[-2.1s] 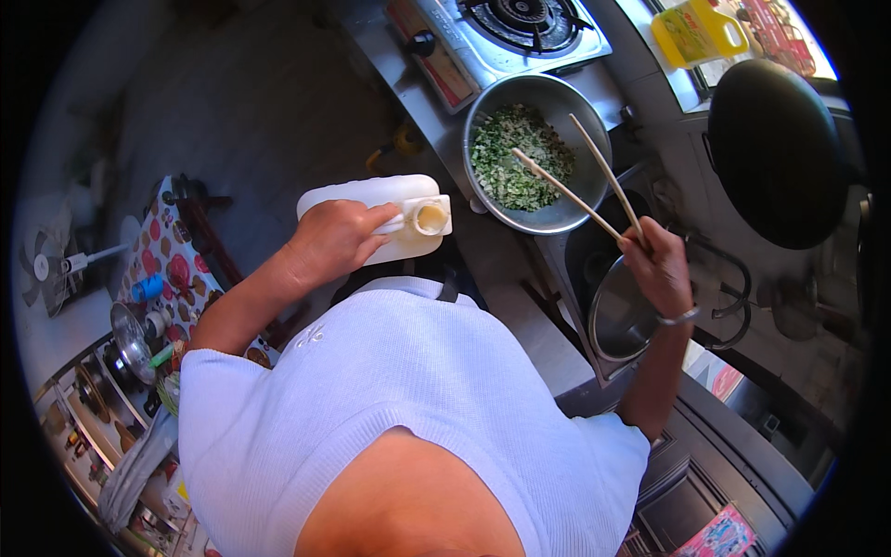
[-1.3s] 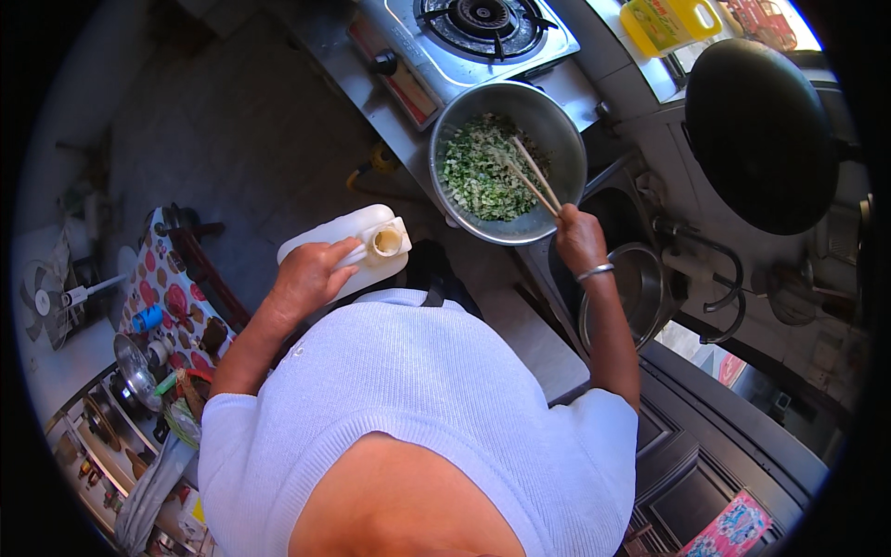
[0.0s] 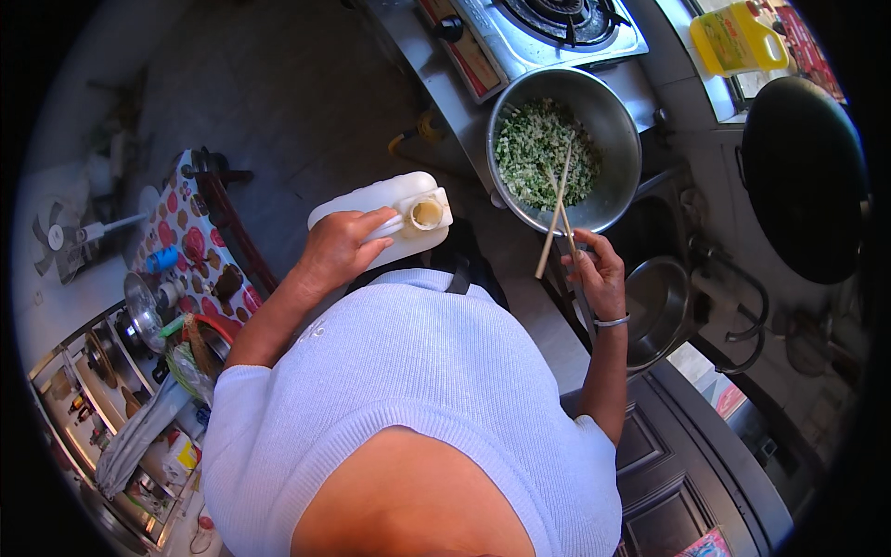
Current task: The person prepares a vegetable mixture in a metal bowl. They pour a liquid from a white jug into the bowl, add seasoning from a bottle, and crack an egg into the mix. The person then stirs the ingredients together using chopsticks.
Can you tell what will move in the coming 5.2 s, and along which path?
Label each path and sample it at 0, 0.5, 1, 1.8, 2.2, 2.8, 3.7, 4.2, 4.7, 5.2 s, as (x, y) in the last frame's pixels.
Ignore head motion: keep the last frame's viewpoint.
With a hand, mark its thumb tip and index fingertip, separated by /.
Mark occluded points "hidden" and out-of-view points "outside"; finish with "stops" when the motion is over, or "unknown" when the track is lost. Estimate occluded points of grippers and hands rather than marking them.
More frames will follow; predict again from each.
white plastic jug: (387, 220) (418, 225) (422, 210) (212, 92) (156, 99) (225, 138) (391, 270) (476, 434) (491, 504) (346, 421)
pair of wooden chopsticks: (560, 217) (550, 216) (564, 223) (537, 235) stops
small white jug cap: hidden hidden hidden hidden hidden hidden (470, 496) (474, 487) (501, 465) (395, 395)
left hand: (388, 242)/(393, 214) (390, 244)/(395, 216) (395, 244)/(397, 216) (316, 194)/(300, 190) (273, 175)/(259, 173) (253, 158)/(247, 155) (363, 213)/(363, 206) (443, 387)/(445, 380) (452, 423)/(453, 413) (392, 368)/(388, 355)
right hand: (576, 256)/(575, 233) (580, 255)/(583, 223) (551, 227)/(561, 221) (597, 219)/(601, 192) (374, 170)/(372, 154) (376, 220)/(391, 212) (430, 449)/(429, 453) (467, 472)/(471, 476) (491, 432)/(493, 434) (414, 372)/(412, 357)

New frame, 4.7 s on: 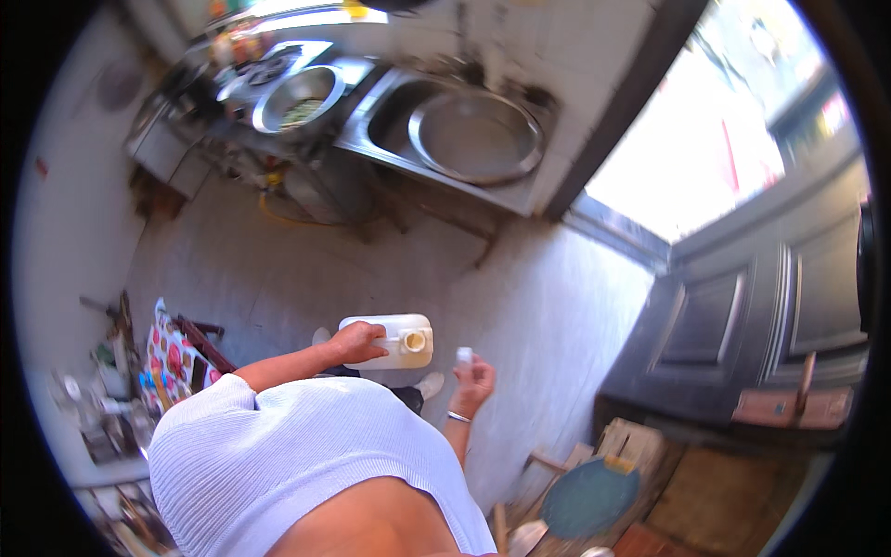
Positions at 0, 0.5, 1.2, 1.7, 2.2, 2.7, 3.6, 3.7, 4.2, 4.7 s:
white plastic jug: (393, 341) (194, 252) (138, 202) (151, 143) (177, 148) (231, 170) (224, 153) (224, 151) (220, 141) hidden
small white jug cap: (464, 355) (242, 249) (171, 203) (181, 155) (210, 162) hidden hidden hidden hidden hidden
left hand: (385, 354)/(380, 341) (271, 282)/(270, 279) (200, 238)/(196, 242) (204, 198)/(203, 201) (226, 195)/(225, 199) (274, 211)/(272, 209) (293, 193)/(293, 192) (291, 193)/(288, 192) (242, 228)/(240, 230) (189, 217)/(189, 219)
right hand: (466, 362)/(475, 366) (283, 268)/(271, 246) (196, 231)/(211, 212) (205, 187)/(206, 174) (235, 190)/(242, 179) (260, 236)/(269, 233) (279, 236)/(288, 235) (276, 234)/(286, 233) (219, 155)/(226, 152) (239, 36)/(249, 32)

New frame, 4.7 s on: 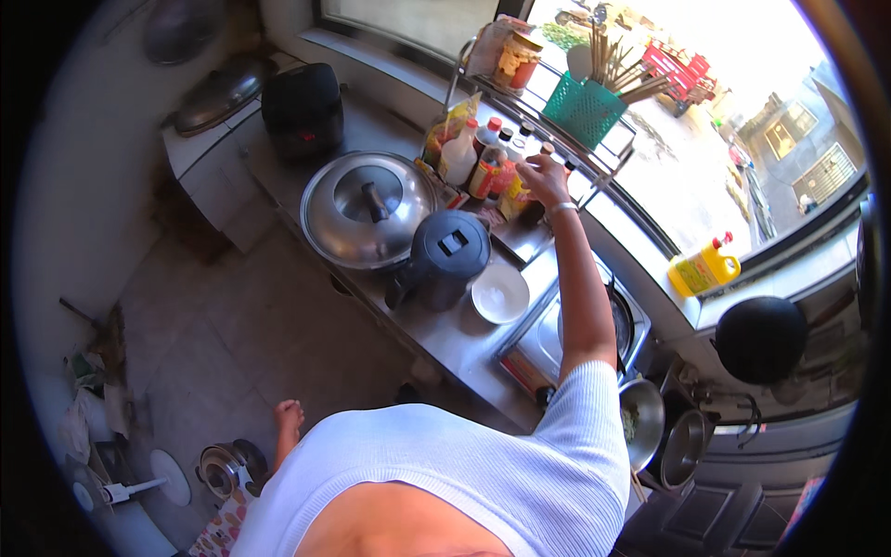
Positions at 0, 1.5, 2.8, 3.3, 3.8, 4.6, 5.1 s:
glass seasoning bottle with black cap: (507, 170) (508, 381) (531, 443) (528, 451) (527, 452) (551, 404) (559, 412)
left hand: (297, 401)/(297, 403) (504, 425)/(495, 363) (551, 484)/(570, 453) (547, 489)/(567, 461) (547, 488)/(564, 460) (577, 446)/(605, 417) (584, 454)/(615, 425)
right hand: (517, 163)/(526, 159) (535, 388)/(560, 372) (624, 476)/(636, 461) (622, 479)/(625, 471) (610, 483)/(620, 466) (678, 479)/(681, 473) (655, 452)/(663, 437)

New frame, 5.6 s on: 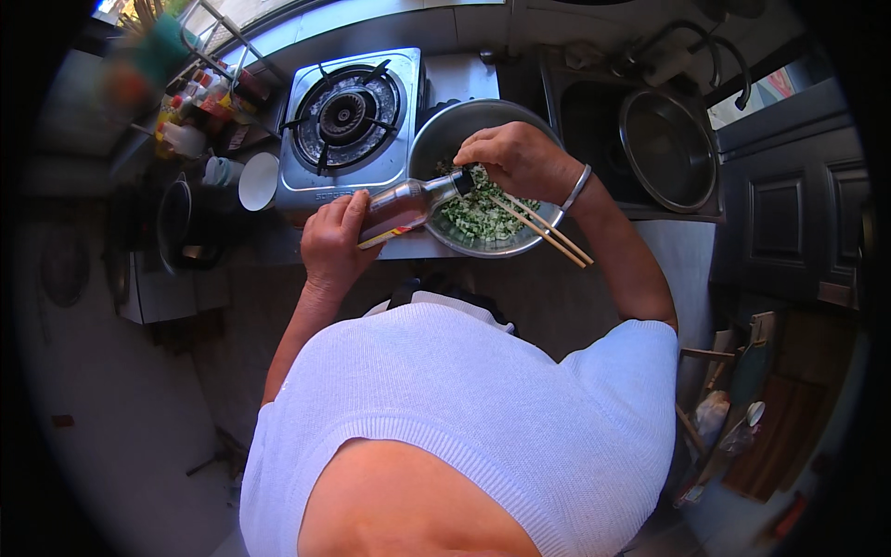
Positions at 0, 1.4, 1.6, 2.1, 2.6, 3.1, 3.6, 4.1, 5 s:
glass seasoning bottle with black cap: (406, 207) (384, 204) (387, 203) (387, 191) (389, 200) (368, 236) (316, 317) (285, 336) (135, 155)
left hand: (375, 235)/(366, 191) (350, 240)/(341, 189) (354, 236)/(345, 185) (353, 228)/(341, 174) (388, 247)/(358, 197) (390, 276)/(351, 235) (346, 323)/(310, 307) (302, 334)/(282, 325) (178, 309)/(172, 307)
right hand: (487, 161)/(462, 160) (461, 151)/(443, 154) (472, 151)/(452, 151) (475, 140)/(456, 137) (457, 156)/(436, 144) (406, 196)/(370, 182) (298, 328)/(280, 310) (267, 349)/(254, 341) (134, 137)/(131, 121)

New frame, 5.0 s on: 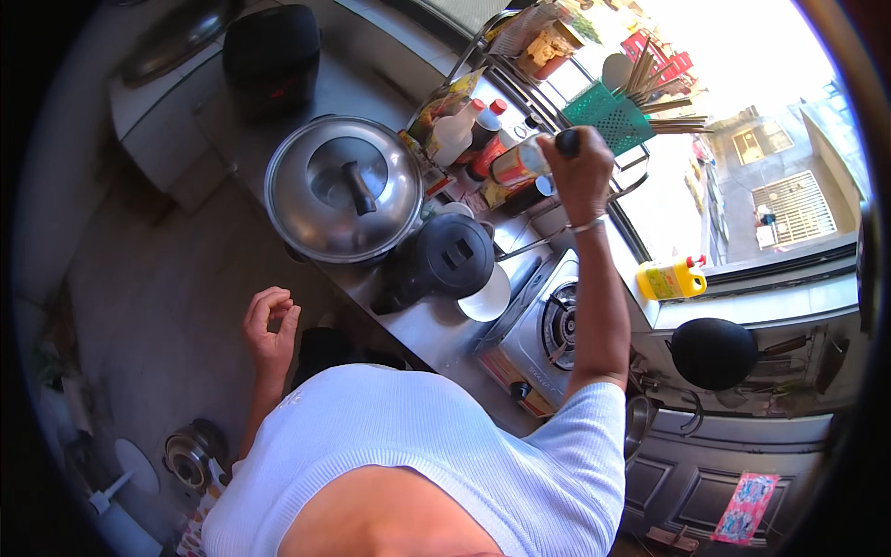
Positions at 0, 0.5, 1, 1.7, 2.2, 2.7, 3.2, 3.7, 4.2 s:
pair of wooden chopsticks: (593, 454) (593, 454) (593, 454) (588, 451) (614, 448) (609, 453) (616, 447) (594, 434) (604, 441)
glass seasoning bottle with black cap: (526, 162) (484, 157) (481, 159) hidden hidden hidden hidden hidden hidden
metal bowl of chopped vegetables: (635, 425) (635, 425) (635, 425) (635, 425) (635, 425) (651, 433) stops
left hand: (293, 308)/(285, 297) (291, 256)/(287, 245) (323, 264)/(322, 252) (515, 426)/(518, 420) (525, 438)/(527, 431) (541, 433)/(537, 426) stops
right hand: (538, 140)/(569, 140) (490, 140)/(512, 145) (497, 148)/(522, 146) (592, 465)/(591, 461) (605, 434)/(603, 434) (593, 447)/(592, 442) (602, 438)/(602, 435) (583, 427)/(584, 424) (593, 433)/(593, 429)

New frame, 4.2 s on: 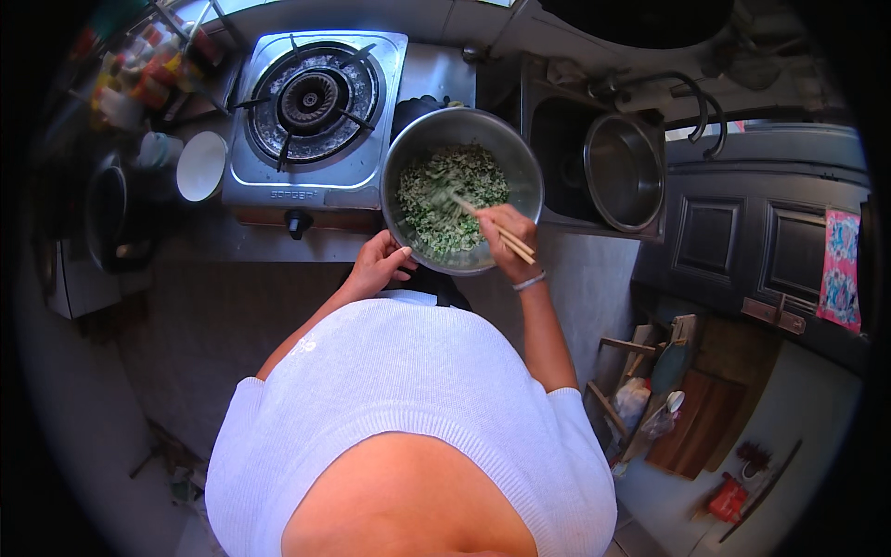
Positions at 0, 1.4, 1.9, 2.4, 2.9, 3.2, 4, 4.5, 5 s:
pair of wooden chopsticks: (496, 228) (522, 205) (504, 217) (516, 228) (489, 253) (526, 226) (535, 228) (556, 223) (513, 245)
left hand: (408, 247)/(409, 245) (410, 247)/(409, 244) (412, 249)/(410, 245) (412, 248)/(410, 246) (412, 248)/(410, 245) (413, 248)/(410, 244) (413, 247)/(413, 243) (413, 250)/(413, 245) (429, 255)/(428, 247)
right hand: (487, 218)/(485, 211) (518, 199)/(517, 195) (513, 201)/(499, 201) (506, 210)/(504, 207) (475, 241)/(472, 240) (515, 215)/(515, 210) (518, 215)/(518, 211) (532, 219)/(528, 213) (497, 230)/(491, 231)

